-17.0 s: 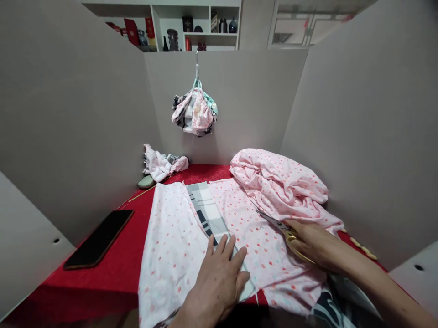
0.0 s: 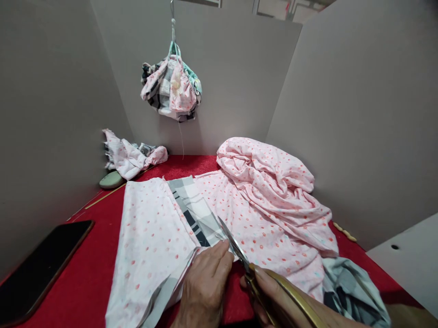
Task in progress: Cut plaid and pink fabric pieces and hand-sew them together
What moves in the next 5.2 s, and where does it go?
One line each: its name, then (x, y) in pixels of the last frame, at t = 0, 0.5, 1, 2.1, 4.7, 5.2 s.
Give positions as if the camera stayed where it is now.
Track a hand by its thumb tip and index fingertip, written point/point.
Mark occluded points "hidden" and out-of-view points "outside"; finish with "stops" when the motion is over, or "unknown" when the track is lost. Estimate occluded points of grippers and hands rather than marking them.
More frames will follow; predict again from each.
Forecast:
gold-handled scissors: (255, 275) (255, 275) (251, 268) (249, 264) (238, 249) (237, 248)
right hand: (258, 291)/(254, 304) (255, 279)/(251, 307) (241, 260)/(250, 302) (242, 249)/(244, 289) (232, 230)/(226, 264) (232, 231)/(232, 270)

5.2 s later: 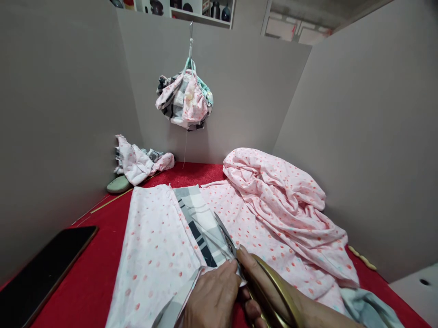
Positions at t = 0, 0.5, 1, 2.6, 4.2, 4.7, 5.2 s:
gold-handled scissors: (246, 268) (246, 266) (246, 265) hidden (258, 285) hidden hidden
pink and plaid patchwork piece: (168, 251) (169, 250) (168, 249) (169, 246) (162, 238) (172, 228) (166, 221)
left hand: (235, 296)/(246, 273) (237, 298)/(244, 268) (237, 296)/(245, 266) (236, 294)/(243, 270) (202, 243)/(209, 237) (188, 206)/(189, 198) (147, 255)/(163, 244)

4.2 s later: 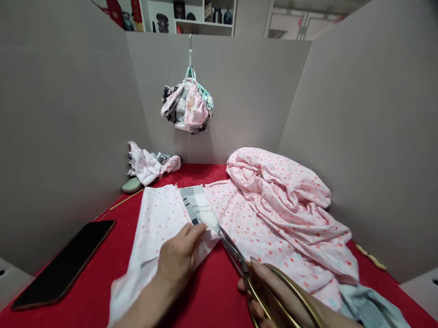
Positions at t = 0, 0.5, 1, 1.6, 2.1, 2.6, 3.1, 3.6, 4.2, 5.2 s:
gold-handled scissors: (252, 275) hidden hidden (305, 284) (306, 284) (308, 283) (304, 265) (290, 277) (299, 249) (300, 256)
pink and plaid patchwork piece: (166, 230) (176, 223) (171, 217) (164, 234) (161, 253) (171, 261) (172, 250) (167, 252) (164, 260) (182, 253)
left hand: (200, 235)/(207, 231) (190, 203)/(191, 197) (154, 245)/(168, 237) (148, 267)/(167, 260) (136, 305)/(161, 288) (189, 204)/(192, 197) (223, 232)/(223, 219) (212, 245)/(216, 244) (217, 274)/(221, 279) (207, 213)/(205, 207)

